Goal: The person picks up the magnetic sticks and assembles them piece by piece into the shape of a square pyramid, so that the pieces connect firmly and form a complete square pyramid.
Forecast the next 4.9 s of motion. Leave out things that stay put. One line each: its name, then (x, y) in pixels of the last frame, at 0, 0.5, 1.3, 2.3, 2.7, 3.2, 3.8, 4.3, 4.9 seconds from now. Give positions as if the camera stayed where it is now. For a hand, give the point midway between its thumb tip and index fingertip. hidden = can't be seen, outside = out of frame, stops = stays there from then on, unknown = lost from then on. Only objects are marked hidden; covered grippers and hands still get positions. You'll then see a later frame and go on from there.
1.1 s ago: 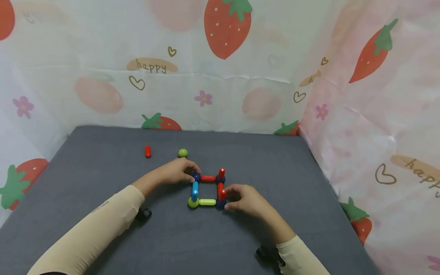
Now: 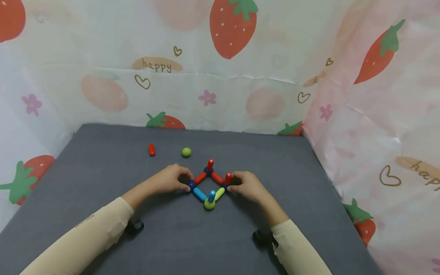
red magnetic stick: (152, 150) (152, 150) (152, 150) (152, 150) (152, 148) (154, 148) (157, 145) (161, 146) (177, 162)
blue magnetic stick: (212, 196) (222, 194) stops
red magnetic stick: (210, 164) (203, 166) stops
red magnetic stick: (228, 179) (225, 172) stops
left hand: (192, 183) (194, 191) (191, 187) (158, 145) (157, 145) (159, 149) (162, 145) (166, 148) (180, 163)
right hand: (224, 181) (221, 174) stops

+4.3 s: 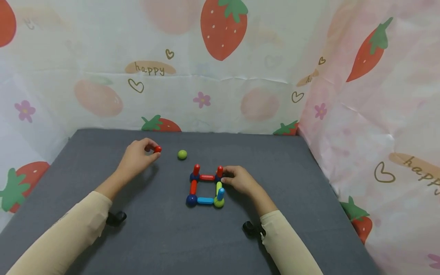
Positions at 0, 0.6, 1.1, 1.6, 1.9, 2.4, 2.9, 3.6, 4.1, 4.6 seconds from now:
red magnetic stick: (156, 149) (172, 164) (185, 181) (190, 191) (188, 192) (190, 193) (190, 193) (190, 194) stops
blue magnetic stick: (221, 194) (221, 194) (221, 194) (221, 194) (221, 194) (221, 194) (221, 194) (217, 195) (216, 195) (211, 193)
left hand: (161, 151) (175, 166) (186, 180) (191, 187) (190, 188) (191, 190) (191, 189) (191, 191) stops
right hand: (217, 174) (217, 173) (217, 173) (216, 173) (213, 174) (214, 173) (219, 182) (213, 191) (212, 191) (208, 191)

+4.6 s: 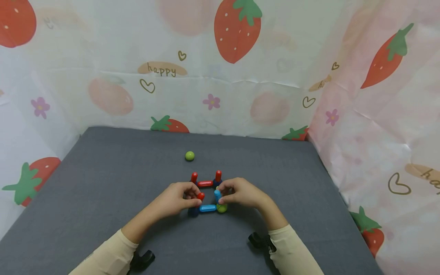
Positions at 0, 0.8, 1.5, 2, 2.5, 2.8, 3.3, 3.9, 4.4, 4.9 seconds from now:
red magnetic stick: (194, 177) (194, 177) (194, 177) (194, 177) (194, 177) (194, 177) (196, 181) (201, 186) stops
red magnetic stick: (219, 176) (219, 176) (219, 176) (219, 176) (219, 176) (219, 176) (218, 179) (214, 182) (211, 184) (211, 185)
left hand: (200, 195) (199, 195) (200, 194) (199, 192) (188, 180) (190, 176) (195, 176) (199, 180) stops
right hand: (216, 194) (209, 193) (209, 191) (210, 188) (221, 171) (216, 171) (213, 174) (210, 177) (208, 180) (208, 182)

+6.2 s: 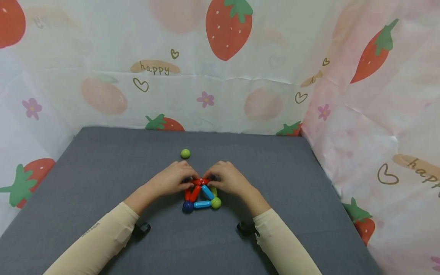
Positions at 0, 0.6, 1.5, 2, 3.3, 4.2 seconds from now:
left hand: (196, 180) (196, 180) (197, 177) (197, 177) (186, 150) (188, 152)
right hand: (204, 179) (208, 178) (214, 196) stops

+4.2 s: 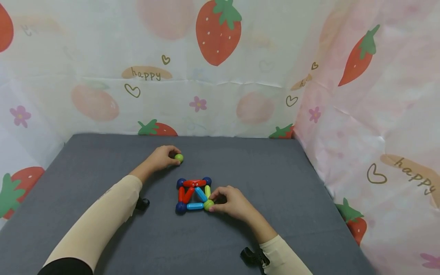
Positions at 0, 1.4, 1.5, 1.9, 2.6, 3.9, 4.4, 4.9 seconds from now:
green magnetic ball: (179, 158) (187, 171) (189, 174) (193, 181) stops
left hand: (181, 157) (189, 170) (190, 173) (194, 179) (195, 179) (194, 178) (186, 181) (186, 190)
right hand: (207, 200) (205, 198) (205, 198) (205, 198) (205, 198) (197, 189) stops

